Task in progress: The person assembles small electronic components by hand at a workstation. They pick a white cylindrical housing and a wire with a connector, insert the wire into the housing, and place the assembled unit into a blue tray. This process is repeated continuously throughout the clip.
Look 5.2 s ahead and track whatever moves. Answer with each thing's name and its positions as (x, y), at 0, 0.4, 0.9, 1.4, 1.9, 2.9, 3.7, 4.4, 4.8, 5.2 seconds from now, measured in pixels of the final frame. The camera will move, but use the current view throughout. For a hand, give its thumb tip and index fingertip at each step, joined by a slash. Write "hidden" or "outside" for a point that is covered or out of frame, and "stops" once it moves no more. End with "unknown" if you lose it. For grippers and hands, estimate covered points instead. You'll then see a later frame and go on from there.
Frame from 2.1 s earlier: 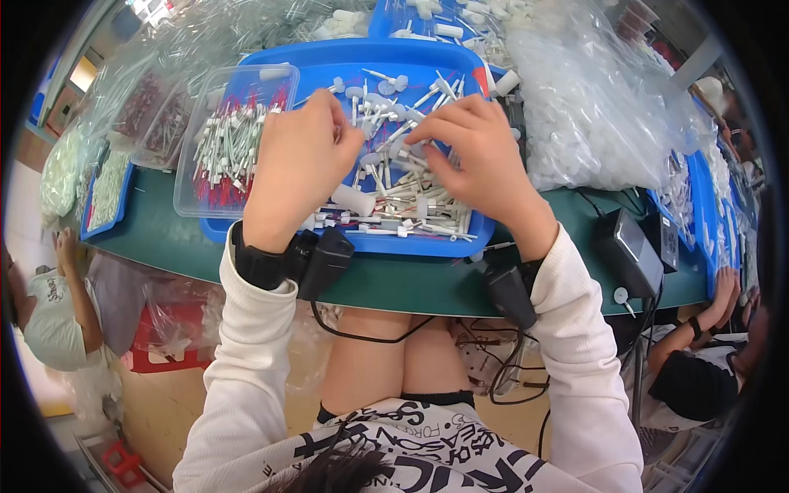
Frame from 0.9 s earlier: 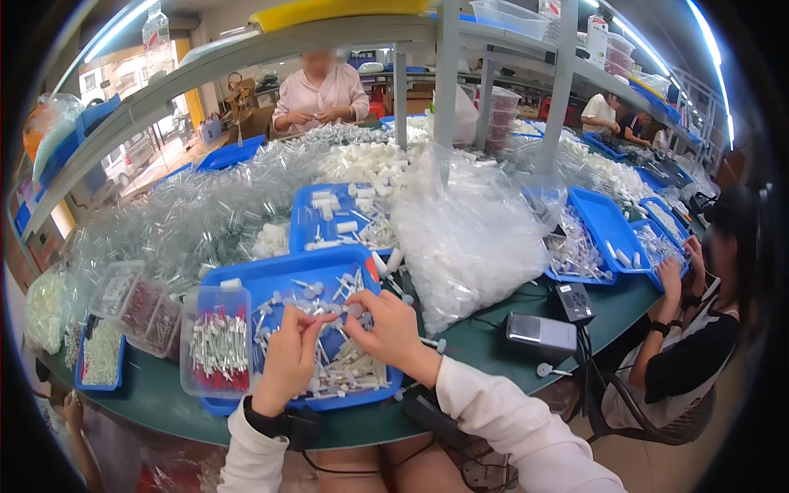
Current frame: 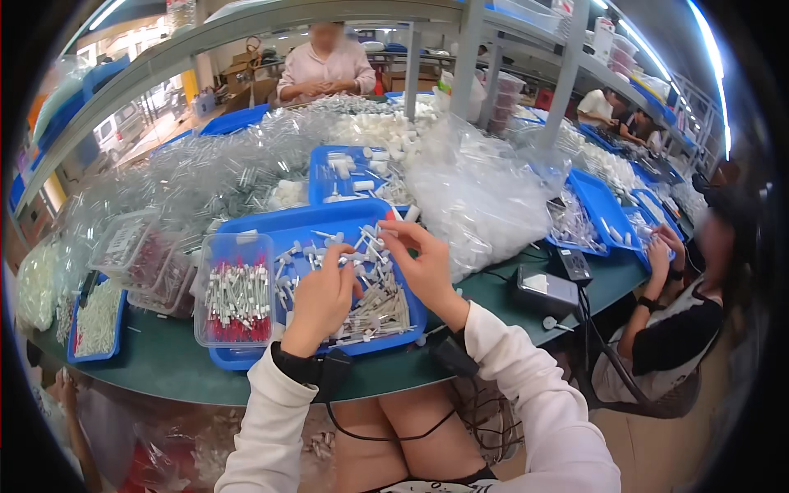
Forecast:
round gray plastic cap: (369, 247) (364, 243) (357, 246) (350, 249) (359, 255) (379, 267) (377, 272) (381, 267) (381, 265) (381, 275)
white pin with red wires: (354, 256) (350, 252) hidden hidden hidden hidden hidden (363, 276) (370, 271) (370, 277)
left hand: (353, 265)/(355, 262) (353, 265)/(350, 262) (343, 274)/(344, 276) (342, 256)/(344, 256) (346, 261)/(348, 258) (367, 275)/(369, 281) (371, 279)/(365, 284) (360, 283)/(363, 257) (364, 284)/(369, 272) (361, 284)/(360, 282)
right hand: (388, 240)/(386, 225) (370, 250)/(361, 233) (363, 266)/(356, 252) (361, 254)/(355, 245) (356, 254)/(349, 242) (383, 277)/(378, 257) (378, 284)/(378, 266) (384, 279)/(382, 260) (384, 277)/(382, 258) (384, 286)/(379, 269)

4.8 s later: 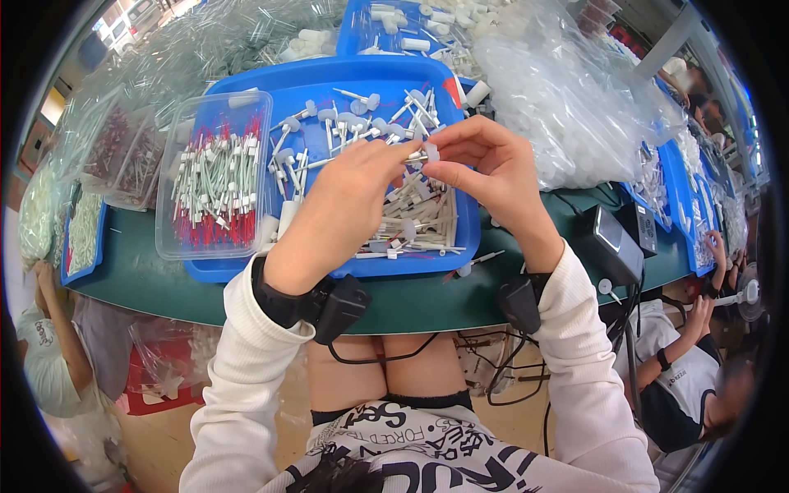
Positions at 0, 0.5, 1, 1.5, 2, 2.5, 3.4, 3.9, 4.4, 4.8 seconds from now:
round gray plastic cap: (430, 153) (426, 166) (430, 175) (484, 118) hidden hidden hidden hidden hidden hidden
white pin with red wires: (413, 158) (410, 167) (419, 175) (452, 119) hidden hidden hidden hidden hidden hidden
left hand: (400, 175)/(410, 159) (396, 175)/(394, 172) (390, 186)/(408, 176) (266, 128)/(257, 110) (319, 158)/(303, 151) (310, 177)/(297, 169) (346, 88)/(351, 76) (317, 90)/(324, 68) (299, 89)/(301, 73) (294, 100)/(290, 79)
right hand: (432, 172)/(433, 143) (428, 183)/(424, 157) (428, 189)/(424, 167) (473, 134)/(479, 108) (434, 189)/(437, 169) (449, 109)/(452, 100) (419, 147)/(406, 122) (431, 149)/(419, 141) (483, 121)/(471, 110) (500, 171)/(496, 163)

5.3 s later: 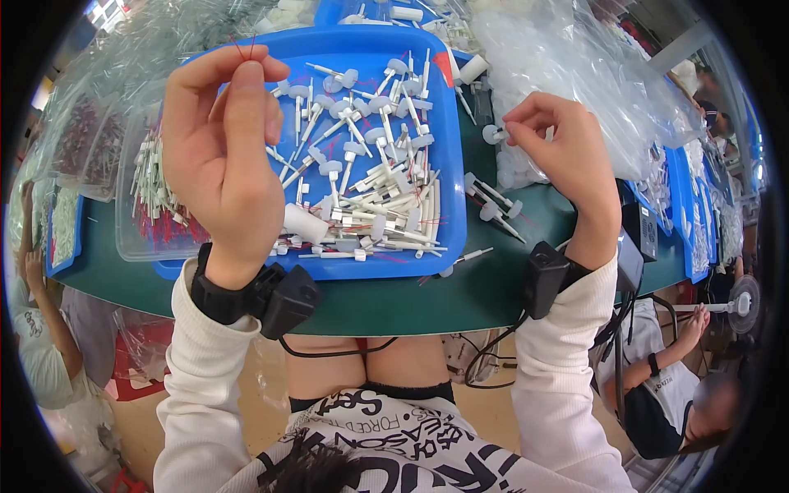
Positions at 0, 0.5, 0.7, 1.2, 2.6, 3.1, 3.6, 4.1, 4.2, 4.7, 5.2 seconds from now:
white pin with red wires: (237, 81) (308, 109) (334, 121) (327, 133) (336, 117) (173, 128) (54, 172) (71, 157) (80, 145) hidden hidden
white pin with gray cap: (496, 133) (506, 107) (448, 131) (402, 116) (489, 90) hidden hidden hidden hidden hidden hidden
left hand: (245, 78)/(254, 51) (300, 86)/(305, 68) (394, 151)/(385, 92) (390, 155)/(382, 100) (347, 126)/(368, 55) (104, 106)/(120, 76) (25, 186)/(42, 152) (35, 173)/(55, 129) (47, 152)/(72, 110) (168, 58)/(212, 58) (217, 60)/(231, 57)
right hand: (520, 126)/(516, 121) (561, 92)/(544, 94) (509, 107)/(491, 109) (431, 138)/(429, 124) (500, 108)/(504, 110) (499, 143)/(506, 129) (284, 127)/(258, 127) outside (586, 17)/(586, 3) (301, 224)/(287, 200) (303, 215)/(283, 208)

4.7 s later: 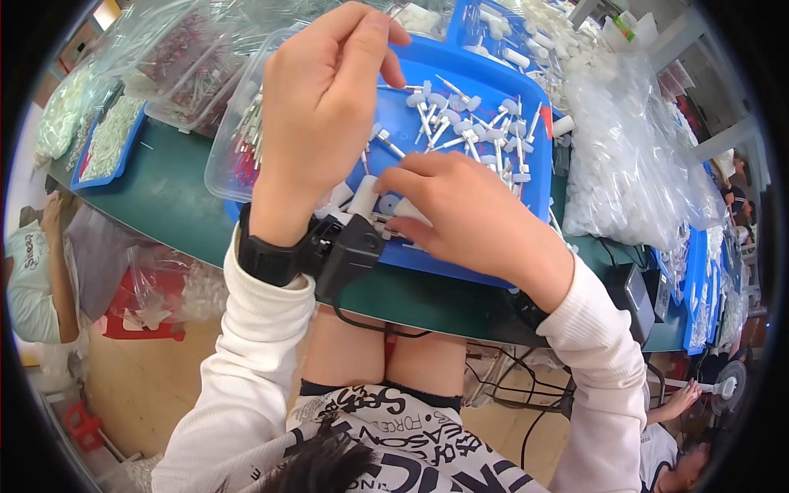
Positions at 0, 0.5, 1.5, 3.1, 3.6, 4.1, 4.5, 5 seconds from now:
white pin with red wires: hidden hidden hidden hidden (494, 153) (490, 158) (514, 128) (538, 96)
round gray plastic cap: (388, 205) (388, 205) (522, 143) (509, 154) (519, 154) (506, 160) (504, 164) (564, 118)
white cylindrical housing: (411, 212) hidden hidden hidden hidden hidden hidden (443, 203)
left hand: (382, 19)/(405, 41) (418, 47)/(421, 50) (483, 139)/(494, 131) (485, 154)/(490, 149) (474, 153)/(493, 134) (464, 169)/(476, 157) (465, 165)/(490, 153) (460, 117)/(472, 96)
right hand: (409, 217)/(402, 191) (406, 210)/(390, 197) (524, 166)/(526, 127) (509, 177)/(515, 143) (520, 176)/(524, 140) (510, 175)/(508, 151) (508, 174)/(500, 153) (554, 130)/(561, 118)

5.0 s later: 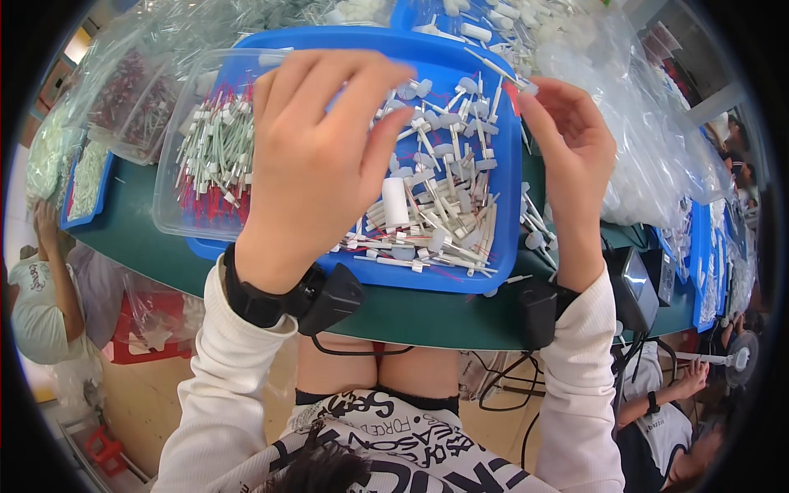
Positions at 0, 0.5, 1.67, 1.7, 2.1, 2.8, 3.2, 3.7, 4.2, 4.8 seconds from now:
white pin with red wires: hidden hidden hidden hidden hidden (313, 109) (377, 81) (403, 117) (361, 77) (432, 84)
left hand: (392, 107)/(399, 81) (358, 170)/(374, 151) (335, 172)/(318, 166) (338, 182)/(320, 176) (341, 203)/(332, 199) (307, 108)/(312, 101) (347, 94)/(364, 92) (424, 135)/(429, 121) (377, 84)/(401, 69) (441, 83)/(482, 90)
right hand: (519, 104)/(527, 89) (511, 154)/(497, 140) (552, 126)/(544, 118) (551, 125)/(543, 117) (602, 120)/(592, 110) (644, 135)/(637, 122) (700, 173)/(701, 156) (613, 105)/(612, 103) (614, 97)/(604, 90) (607, 104)/(595, 94)

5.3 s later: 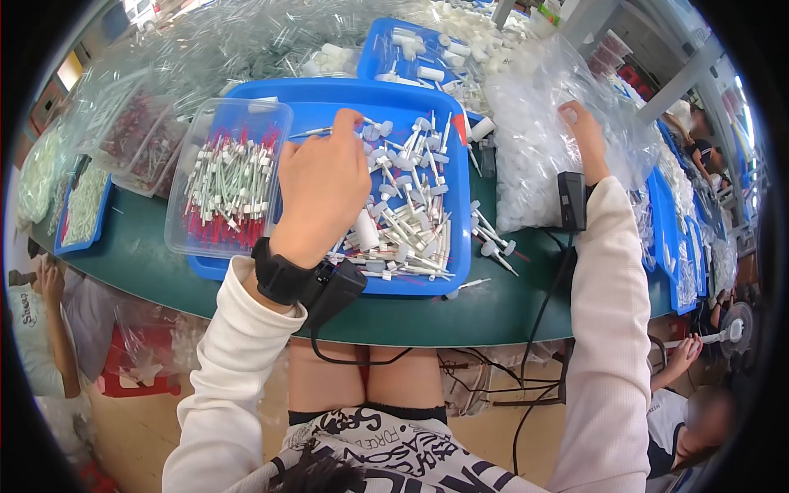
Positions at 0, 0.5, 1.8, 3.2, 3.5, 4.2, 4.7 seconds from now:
white pin with gray cap: hidden hidden (399, 123) (384, 121) (394, 126) (426, 148) (428, 162)
white cylindrical housing: hidden hidden hidden (450, 153) (443, 161) (464, 157) (454, 168)
left hand: (363, 144)/(359, 131) (415, 171)/(420, 161) (398, 141)/(396, 133) (378, 118)/(375, 97) (396, 130)/(389, 105) (420, 164)/(418, 146) (422, 178)/(423, 154)
right hand: (559, 113)/(561, 110) (566, 118)/(575, 109) (411, 65)/(425, 57) (454, 167)/(441, 149) (447, 174)/(436, 156) (466, 176)/(463, 148) (451, 183)/(452, 148)

